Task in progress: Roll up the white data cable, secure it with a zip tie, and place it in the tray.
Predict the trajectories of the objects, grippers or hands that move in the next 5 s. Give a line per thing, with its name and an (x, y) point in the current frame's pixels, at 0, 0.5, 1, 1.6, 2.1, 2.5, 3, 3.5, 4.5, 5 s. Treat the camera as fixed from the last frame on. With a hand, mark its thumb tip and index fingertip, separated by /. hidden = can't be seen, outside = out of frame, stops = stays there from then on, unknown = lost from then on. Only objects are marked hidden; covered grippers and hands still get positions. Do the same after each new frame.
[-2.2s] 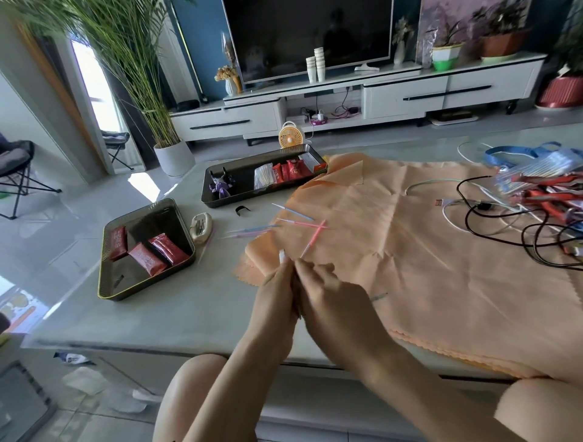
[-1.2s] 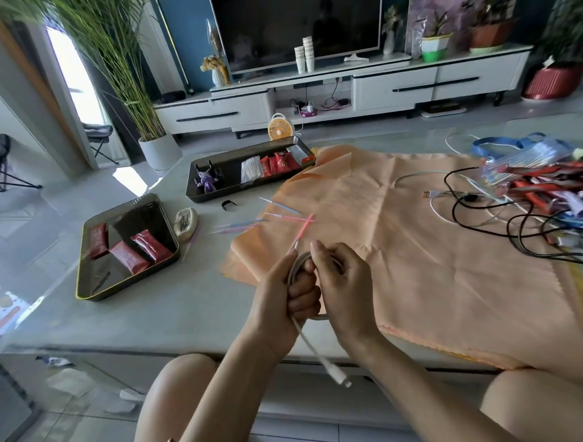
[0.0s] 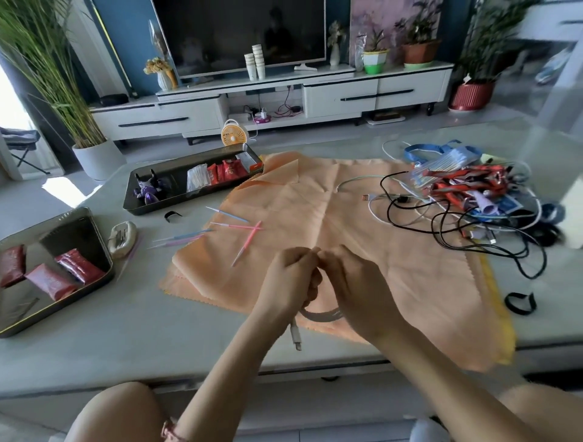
white data cable: (319, 301) (436, 292) (455, 309) (373, 320) (308, 328) (286, 300) (278, 300) (281, 304) (279, 322) (271, 321)
black cable tie strap: (520, 303) (520, 303) (522, 297) (457, 274) (303, 276) (278, 286) (272, 292) (267, 277) (262, 275) (257, 292)
left hand: (312, 253)/(315, 273) (415, 259)/(429, 279) (427, 268)/(436, 288) (350, 281)/(354, 302) (295, 267)/(300, 305) (276, 261)/(272, 300) (269, 257)/(266, 300) (270, 262)/(278, 298) (258, 274)/(261, 311) (251, 267)/(267, 298)
right hand: (319, 251)/(321, 273) (456, 258)/(442, 277) (501, 296)/(518, 304) (443, 280)/(456, 292) (311, 277)/(304, 298) (281, 300)/(276, 320) (277, 296)/(284, 297) (278, 290)/(266, 290) (263, 263)/(260, 264) (256, 299)/(255, 299)

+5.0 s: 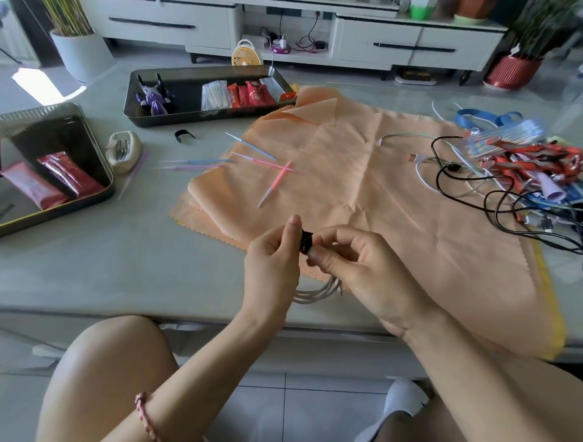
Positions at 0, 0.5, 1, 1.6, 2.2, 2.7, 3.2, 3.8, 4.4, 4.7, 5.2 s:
white data cable: (316, 278) (315, 278) (330, 281) (340, 272) (322, 276) (220, 184) (167, 89) (149, 89) stops
black cable tie strap: (305, 242) (309, 238) (319, 245) (332, 239) (318, 241) (228, 159) (187, 85) hidden hidden hidden hidden
blue plastic pick: (196, 162) (196, 162) (196, 162) (196, 162) (196, 162) (196, 162) (196, 162) (196, 162) (194, 161) (198, 109) (174, 113)
left hand: (294, 211)/(315, 251) (302, 210)/(320, 244) (313, 216)/(321, 256) (328, 215)/(330, 199) (310, 212)/(335, 219) (219, 153)/(233, 165) (133, 126)/(143, 128) (90, 142)/(95, 127) (140, 153)/(152, 145) (158, 150)/(169, 144) (152, 144)/(163, 142)
right hand: (302, 249)/(303, 250) (311, 249)/(306, 249) (314, 243)/(304, 246) (324, 220)/(317, 231) (318, 227)/(318, 230) (250, 176)/(236, 160) (204, 83)/(200, 87) (187, 85)/(199, 84) (211, 154)/(213, 161) (223, 112)/(218, 115) (191, 101)/(187, 105)

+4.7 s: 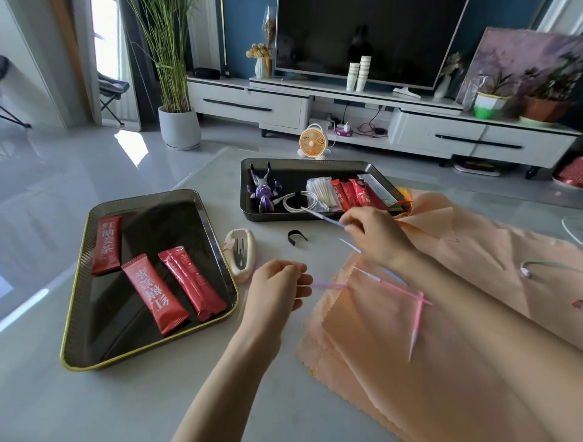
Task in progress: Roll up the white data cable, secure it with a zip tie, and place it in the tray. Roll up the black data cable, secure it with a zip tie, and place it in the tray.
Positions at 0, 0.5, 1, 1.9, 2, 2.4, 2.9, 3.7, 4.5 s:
blue plastic pick: (326, 218) (288, 211) hidden hidden hidden hidden hidden hidden hidden
pink plastic pick: (392, 286) (392, 286) (392, 286) (284, 207) (279, 211) hidden hidden hidden hidden
blue plastic pick: (373, 261) (373, 261) (373, 261) (373, 261) (373, 261) (373, 261) (344, 239) (291, 210) hidden
purple plastic pick: (328, 285) (328, 285) (328, 285) (328, 285) (328, 285) (328, 285) (328, 285) (328, 285) (318, 211)
left hand: (294, 270)/(309, 266) (284, 259)/(296, 258) (291, 259)/(301, 259) (273, 249)/(281, 248) (265, 248)/(273, 246) (275, 251)/(285, 250) (296, 257)/(303, 259) (286, 254)/(296, 254) (261, 247)/(268, 242)
right hand: (349, 222)/(340, 223) (306, 200)/(299, 202) (351, 242)/(351, 235) (292, 198)/(290, 200) (286, 200)/(282, 204) (323, 221)/(317, 219) (363, 240)/(366, 249) (296, 209)/(278, 202) (334, 207)/(323, 210)

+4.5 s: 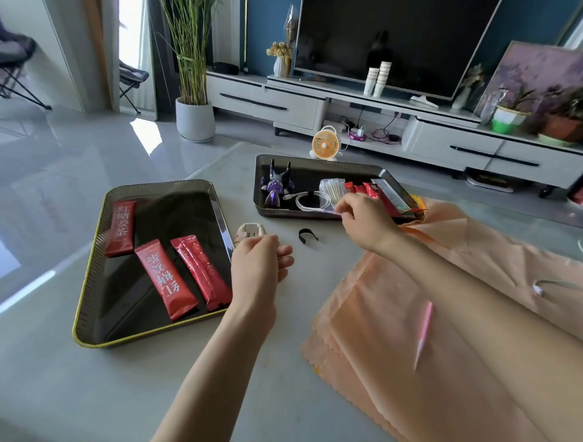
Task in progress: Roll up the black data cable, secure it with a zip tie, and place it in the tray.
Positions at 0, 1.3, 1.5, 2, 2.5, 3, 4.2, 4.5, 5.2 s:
purple plastic pick: hidden (273, 295) (269, 280) (284, 205) hidden hidden hidden hidden hidden
pink plastic pick: (424, 334) (424, 334) (424, 334) (424, 334) (424, 334) (433, 346) hidden hidden hidden
left hand: (273, 242)/(282, 238) (257, 237)/(264, 231) (261, 234)/(265, 231) (255, 232)/(262, 226) (268, 238)/(277, 232) (306, 260)/(315, 258) (291, 252)/(299, 251) (308, 258)/(317, 257) (442, 330)/(459, 336)
right hand: (347, 209)/(336, 211) (277, 273)/(270, 274) (280, 265)/(271, 262) (300, 198)/(291, 197) (337, 217)/(316, 213) (422, 320)/(404, 311) (302, 218)/(287, 202) (373, 250)/(357, 228) outside

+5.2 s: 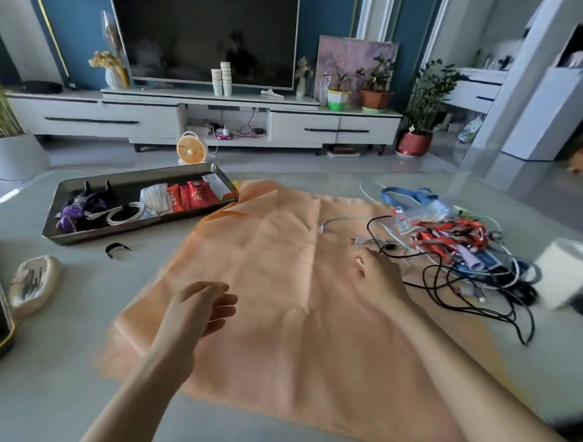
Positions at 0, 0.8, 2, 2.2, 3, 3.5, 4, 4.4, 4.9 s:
black data cable: (433, 273) (429, 277) (332, 324) (304, 316) (288, 308) (297, 305) (306, 330) (308, 340) (281, 330)
left hand: (220, 288)/(231, 288) (258, 300)/(271, 301) (255, 286)/(271, 283) (209, 273)/(221, 266) (196, 274)/(182, 284) (280, 334)/(300, 352) (245, 318)/(272, 330) (232, 310)/(252, 321) (202, 289)/(205, 297)
right hand: (360, 269)/(355, 257) (438, 260)/(434, 247) (302, 368)/(288, 361) (315, 347)/(307, 352) (278, 335)/(272, 362) (294, 295)/(312, 318) (253, 309)/(261, 327) (259, 302)/(274, 311) (221, 349)/(202, 345)

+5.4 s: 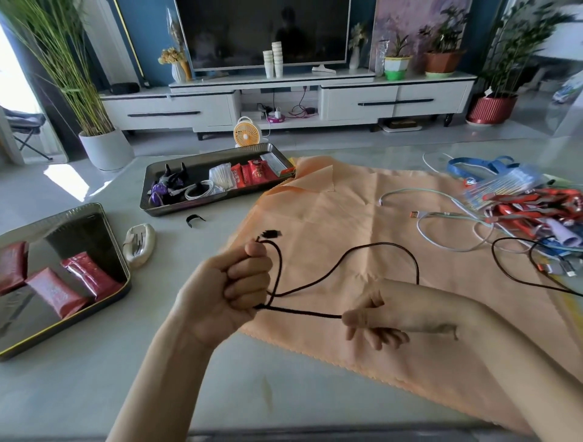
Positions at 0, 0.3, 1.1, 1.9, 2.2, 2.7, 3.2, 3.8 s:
black data cable: (310, 283) (342, 280) (289, 305) (325, 312) (310, 299) (273, 277) (272, 274) (336, 306)
left hand: (267, 246)/(251, 250) (324, 291)/(335, 306) (253, 248)/(249, 249) (311, 283)/(324, 301) (291, 271)/(313, 283) (240, 234)/(240, 239) (239, 231)/(224, 234) (335, 283)/(355, 290)
right hand: (336, 319)/(349, 342) (347, 277)/(361, 292) (291, 314)/(287, 327) (330, 272)/(352, 286) (309, 322)/(293, 290) (293, 305)/(299, 303) (328, 310)/(334, 317) (354, 266)/(355, 270)

